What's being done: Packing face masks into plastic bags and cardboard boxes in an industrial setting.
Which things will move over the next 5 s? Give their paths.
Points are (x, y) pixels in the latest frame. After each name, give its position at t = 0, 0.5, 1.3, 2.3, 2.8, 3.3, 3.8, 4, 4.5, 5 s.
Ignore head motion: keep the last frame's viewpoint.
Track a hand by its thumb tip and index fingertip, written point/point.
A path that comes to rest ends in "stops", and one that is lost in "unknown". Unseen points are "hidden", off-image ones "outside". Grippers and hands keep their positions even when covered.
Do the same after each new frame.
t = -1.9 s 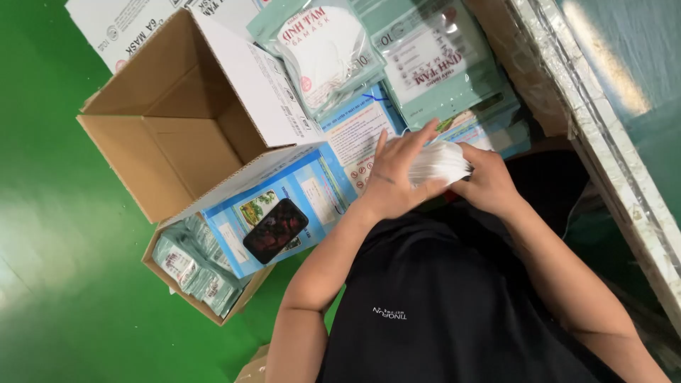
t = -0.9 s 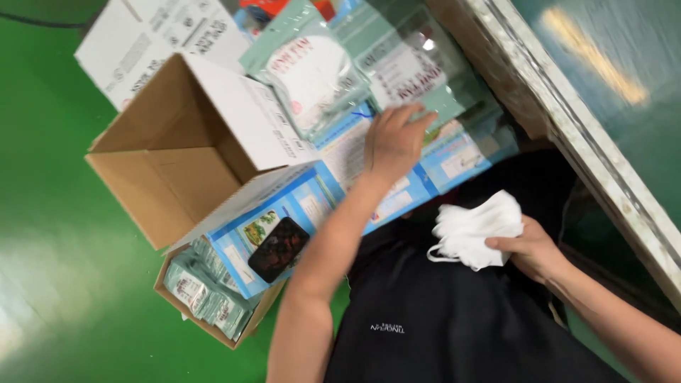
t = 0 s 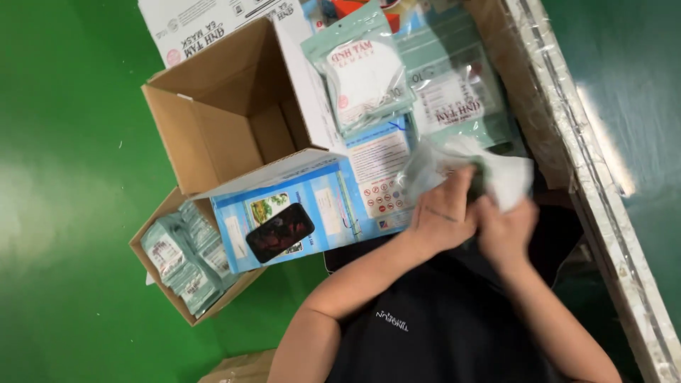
stack of white face masks: (502, 179) (521, 235) (474, 202) hidden hidden hidden hidden hidden hidden hidden
green plastic mask bag: (442, 170) (425, 161) (439, 184) (455, 218) (450, 225) (446, 91) (367, 61) stops
left hand: (478, 201)/(472, 169) (441, 193)/(462, 168) (460, 206)/(433, 147) (439, 196)/(434, 198) (457, 232)/(441, 221) (372, 175)/(355, 145) (416, 211)/(409, 187) (414, 225)/(417, 208) (419, 229)/(421, 215) (421, 208)/(417, 208)
right hand: (498, 188)/(500, 181) (494, 231)/(502, 207) (479, 223)/(485, 200) (488, 230)/(484, 213) (460, 233)/(466, 226) (462, 127)/(460, 105) (414, 75)/(440, 22) (483, 161)/(493, 131) (500, 287)/(505, 271) (500, 281)/(504, 268)

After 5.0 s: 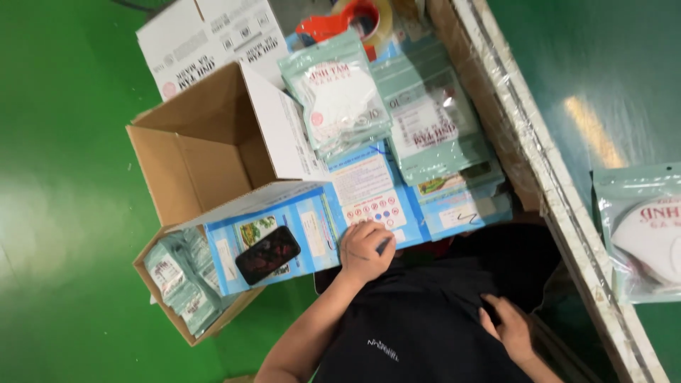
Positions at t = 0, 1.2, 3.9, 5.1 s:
stack of white face masks: hidden hidden (465, 74) (404, 250)
left hand: (392, 238)/(389, 239) (394, 241)/(391, 241) (462, 98)/(466, 73) (389, 252)/(395, 213)

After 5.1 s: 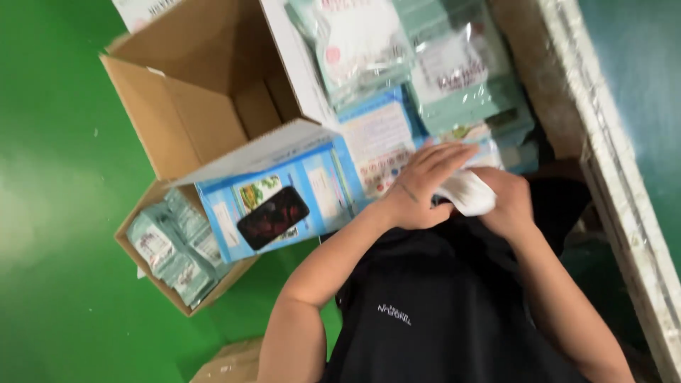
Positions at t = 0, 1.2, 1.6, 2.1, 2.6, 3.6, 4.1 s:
stack of white face masks: (464, 191) (506, 176) (485, 203) (478, 184) (486, 218) hidden hidden
green plastic mask bag: (455, 64) (436, 159) (463, 133) (435, 172) (469, 215) (457, 219) (475, 200)
left hand: (449, 193)/(469, 145) (465, 195)/(468, 157) (467, 191)/(485, 160) (464, 199)/(445, 137) (470, 233)/(470, 184) (466, 232)/(449, 222) (331, 194)/(277, 169)
right hand: (462, 194)/(461, 179) (483, 194)/(499, 167) (500, 221)/(508, 201) (481, 211)/(481, 184) (492, 241)/(481, 209) (464, 229)/(478, 229) (478, 220)/(473, 204)

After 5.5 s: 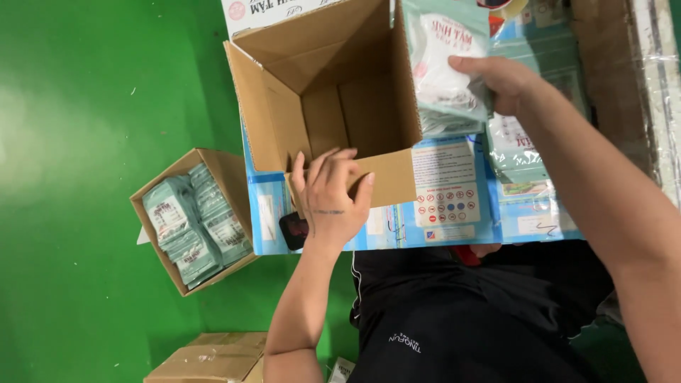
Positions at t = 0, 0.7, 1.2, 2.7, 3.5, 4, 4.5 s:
open cardboard box: (328, 96) (329, 90) (337, 106) (336, 82) stops
green plastic mask bag: (447, 59) (443, 72) hidden hidden hidden hidden hidden
pile of filled mask bags: (449, 101) (445, 91) hidden (337, 86) (346, 81) (342, 86) (340, 78)
left hand: (369, 176)/(357, 174) (370, 170)/(365, 153) (368, 179)/(360, 159) (345, 126)/(338, 124) (363, 113)/(339, 53) (357, 122)/(341, 76) (357, 113)/(334, 72)
right hand: (452, 60)/(447, 73) (449, 89)/(439, 77) unknown

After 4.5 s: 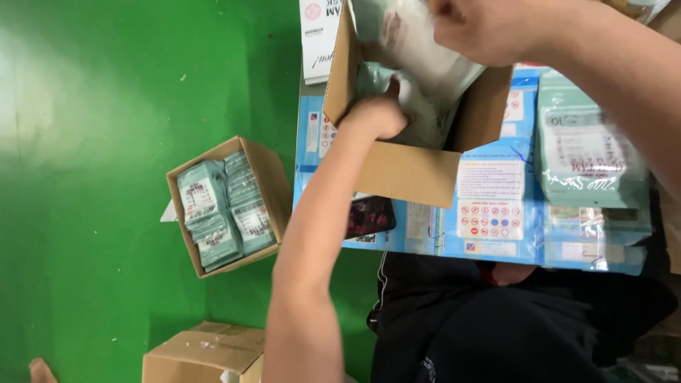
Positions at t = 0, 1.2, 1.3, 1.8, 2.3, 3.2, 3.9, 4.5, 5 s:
open cardboard box: (415, 96) (364, 89) (365, 89) (347, 87) (460, 96) (423, 76) (407, 85) stops
pile of filled mask bags: (415, 80) (371, 94) (369, 98) (347, 107) (444, 94) stops
left hand: (412, 118)/(393, 75) (401, 116)/(398, 88) (399, 104)/(394, 79) (361, 97)/(358, 72) (511, 143)/(490, 69) (453, 109)/(382, 36) (497, 98)/(435, 41) outside outside
right hand: (452, 24)/(459, 26) (554, 301)/(548, 286) (550, 340)/(543, 322) (550, 333)/(547, 328) (546, 323)/(544, 320) (546, 330)/(542, 318) (549, 324)/(548, 317) (537, 323)/(537, 319) unknown

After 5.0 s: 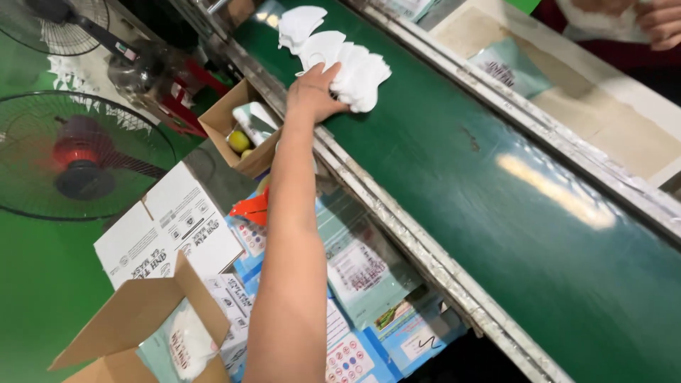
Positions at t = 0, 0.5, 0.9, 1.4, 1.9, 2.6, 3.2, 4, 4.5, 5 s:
stack of white face masks: (349, 69) (422, 105) (356, 353) outside outside outside (390, 374) (378, 372) outside outside
green plastic mask bag: (362, 266) (362, 266) (362, 266) (362, 266) (362, 266) (339, 267) (345, 267) (331, 364) (300, 350) outside
left hand: (351, 109)/(339, 61) (405, 129)/(404, 113) (356, 368)/(352, 343) outside/(299, 352) (340, 369)/(342, 340) (368, 307)/(370, 298) (367, 318)/(366, 312) outside/(339, 360) outside/(316, 368) outside/(312, 348)

